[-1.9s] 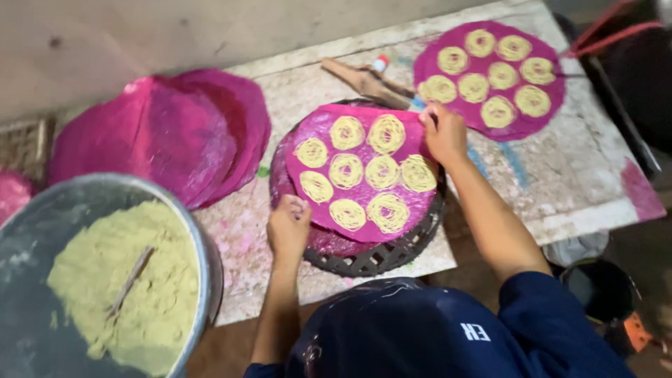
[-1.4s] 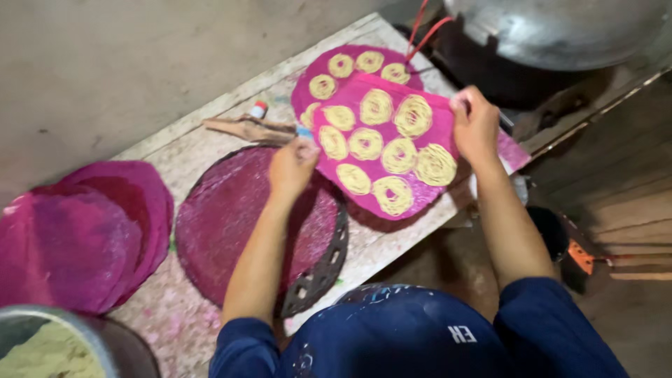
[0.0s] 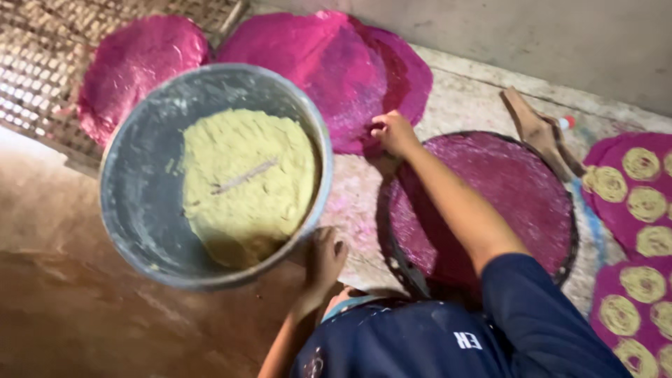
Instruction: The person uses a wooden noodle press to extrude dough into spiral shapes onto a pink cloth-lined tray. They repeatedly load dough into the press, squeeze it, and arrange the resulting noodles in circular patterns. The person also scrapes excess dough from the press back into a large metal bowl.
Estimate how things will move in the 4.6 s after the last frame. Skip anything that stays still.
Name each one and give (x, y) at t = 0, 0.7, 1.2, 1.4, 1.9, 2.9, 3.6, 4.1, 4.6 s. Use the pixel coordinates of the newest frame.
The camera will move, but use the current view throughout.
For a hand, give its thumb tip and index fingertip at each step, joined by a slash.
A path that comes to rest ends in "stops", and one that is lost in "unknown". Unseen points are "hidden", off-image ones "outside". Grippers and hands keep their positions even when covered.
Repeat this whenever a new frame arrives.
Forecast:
wooden noodle press: (540, 132) (511, 133) (560, 101) (522, 196) (476, 323) (78, 190) (62, 158) (18, 258) (63, 296)
left hand: (344, 245)/(336, 229) (340, 254)/(335, 245) (439, 234)/(425, 197) (470, 239)/(437, 167) (455, 237)/(461, 183) outside/(23, 143) (25, 145)/(59, 142) (115, 248)/(112, 202) (94, 297)/(117, 268)
right hand: (375, 132)/(376, 120) (523, 155)/(538, 151) (578, 148)/(540, 161) (552, 232)/(512, 259) (498, 315)/(498, 366) (165, 164)/(199, 178) (121, 155)/(160, 166) (74, 254)/(70, 208) (178, 283)/(168, 262)

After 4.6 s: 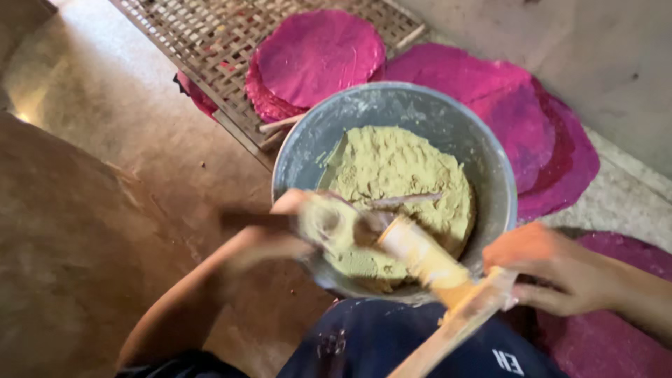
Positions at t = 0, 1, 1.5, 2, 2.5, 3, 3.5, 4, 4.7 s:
wooden noodle press: (394, 252) (377, 209) (319, 188) (292, 177) (315, 155) (320, 140) (322, 138) (336, 165) (300, 140)
flat dough scraper stick: (405, 200) (405, 200) (394, 189) (383, 178) (419, 177) (394, 168) (388, 166) (369, 168) (370, 189)
left hand: (355, 249)/(375, 229) (374, 249)/(380, 236) (335, 217)/(332, 200) (297, 177)/(281, 140) (334, 163)/(323, 132) (322, 144)/(322, 123) (322, 150)/(326, 124) (358, 181)/(348, 147) (323, 158)/(302, 121)
right hand: (502, 293)/(482, 263) (456, 235)/(430, 226) (422, 195)/(407, 179) (410, 181)/(400, 169) (431, 184)/(410, 169) (408, 182)/(391, 162) (401, 180)/(383, 159) (391, 183)/(377, 169) (392, 210)/(371, 189)

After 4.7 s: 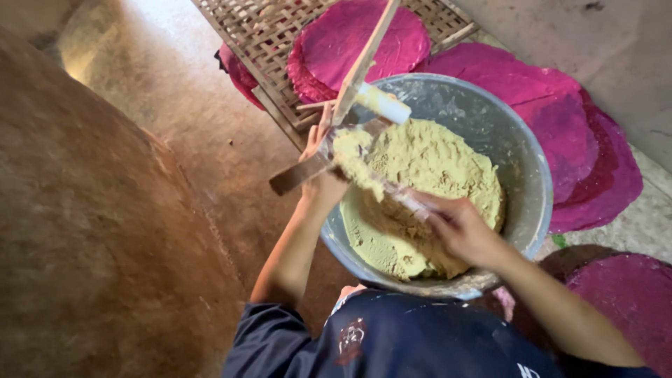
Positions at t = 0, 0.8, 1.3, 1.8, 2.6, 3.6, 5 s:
wooden noodle press: (341, 134) (371, 172) (372, 171) (346, 150) (339, 156) (389, 172) outside
flat dough scraper stick: (397, 193) (434, 179) (448, 185) (392, 178) (447, 99) hidden (486, 185)
left hand: (361, 155)/(346, 115) (390, 198)/(386, 148) (383, 199)/(389, 154) (361, 165)/(348, 123) (325, 191)/(333, 170) (377, 224)/(394, 196) outside
right hand: (423, 217)/(404, 192) (415, 198)/(418, 191) (426, 195)/(424, 185) (428, 217)/(404, 178) (483, 119)/(461, 92) (460, 191)/(471, 129) outside

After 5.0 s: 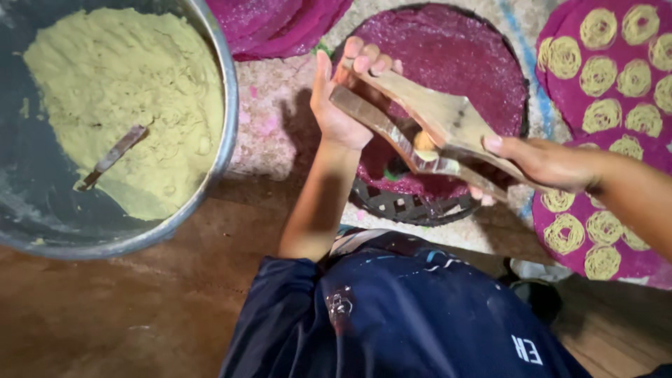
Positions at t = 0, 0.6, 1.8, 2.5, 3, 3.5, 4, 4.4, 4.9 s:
wooden noodle press: (436, 131) (422, 110) (442, 104) (455, 91) (497, 105) (515, 112) (462, 114) (403, 110) (388, 104)
black woven tray with pink lining: (433, 113) (433, 113) (433, 113) (433, 113) (433, 113) (428, 119) (439, 129) stops
left hand: (315, 50)/(351, 58) (309, 40)/(338, 50) (352, 37)/(392, 39) (348, 143)/(358, 113) (382, 138)/(393, 127) (350, 92)/(370, 67) (357, 130)/(323, 96) (295, 46)/(327, 61) (283, 38)/(317, 55)
right hand: (485, 143)/(472, 182) (463, 125)/(477, 165) (486, 121)/(482, 160) (497, 119)/(473, 148) (544, 144)/(483, 150) (562, 148)/(496, 146) (501, 142)/(471, 171) (444, 124)/(454, 164) (430, 116)/(435, 140)

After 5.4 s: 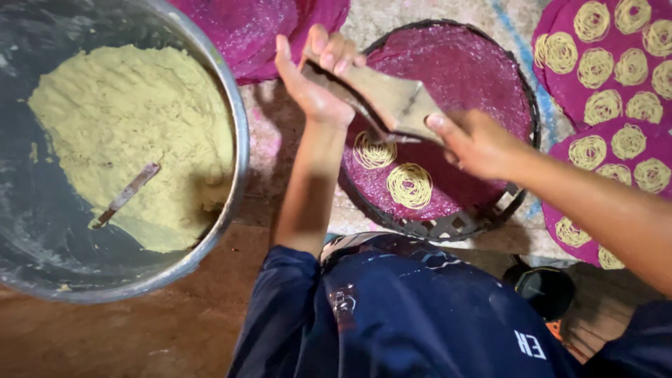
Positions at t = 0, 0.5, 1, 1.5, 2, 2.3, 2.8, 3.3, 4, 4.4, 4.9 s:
wooden noodle press: (391, 105) (411, 97) (436, 82) (497, 104) (529, 132) (450, 212) (476, 317) (421, 215) (51, 257) (23, 292) outside
flat dough scraper stick: (126, 194) (126, 194) (126, 194) (126, 194) (126, 194) (126, 194) (126, 194) (126, 194) hidden hidden (78, 258)
yellow noodle spiral: (375, 149) (375, 149) (375, 149) (375, 149) (375, 149) (375, 149) (375, 149) (362, 150) (340, 151) (66, 233) outside
left hand: (276, 41)/(316, 58) (310, 33)/(342, 40) (356, 137)/(362, 107) (371, 174)/(363, 166) (363, 160)/(370, 144) (450, 223)/(448, 192) (428, 284)/(439, 260) (380, 247)/(388, 235) (107, 272)/(68, 259) (68, 278)/outside outside
right hand: (437, 118)/(444, 147) (453, 110)/(452, 118) (472, 100)/(462, 125) (537, 136)/(482, 151) (539, 180)/(493, 177) (501, 256)/(519, 194) (595, 357)/(591, 339) (517, 132)/(522, 134) (335, 168)/(333, 154) (68, 275)/outside (73, 268)/(65, 254)

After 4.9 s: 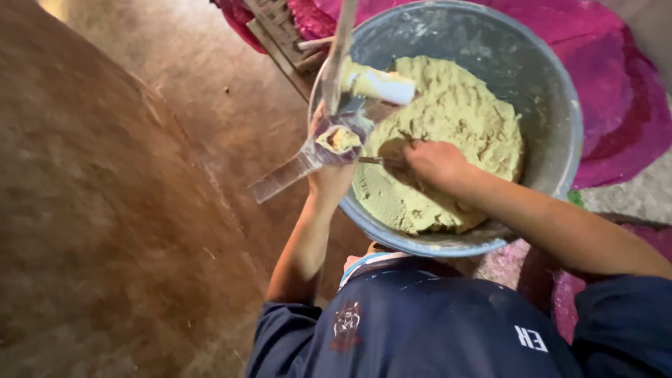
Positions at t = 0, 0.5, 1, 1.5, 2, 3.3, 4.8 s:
wooden noodle press: (338, 126) (335, 131) (338, 116) (392, 130) (380, 131) (358, 97) outside
flat dough scraper stick: (383, 162) (398, 176) (413, 192) (494, 142) (453, 145) (418, 138) (643, 198)
left hand: (360, 139)/(326, 103) (361, 139)/(329, 103) (358, 127)/(334, 93) (417, 151)/(402, 96) (402, 155)/(404, 121) (380, 113)/(362, 76) outside
right hand: (407, 167)/(408, 156) (367, 143)/(364, 137) (437, 194)/(423, 194) (526, 150)/(504, 134) (515, 162)/(489, 144) (428, 158)/(416, 121) outside

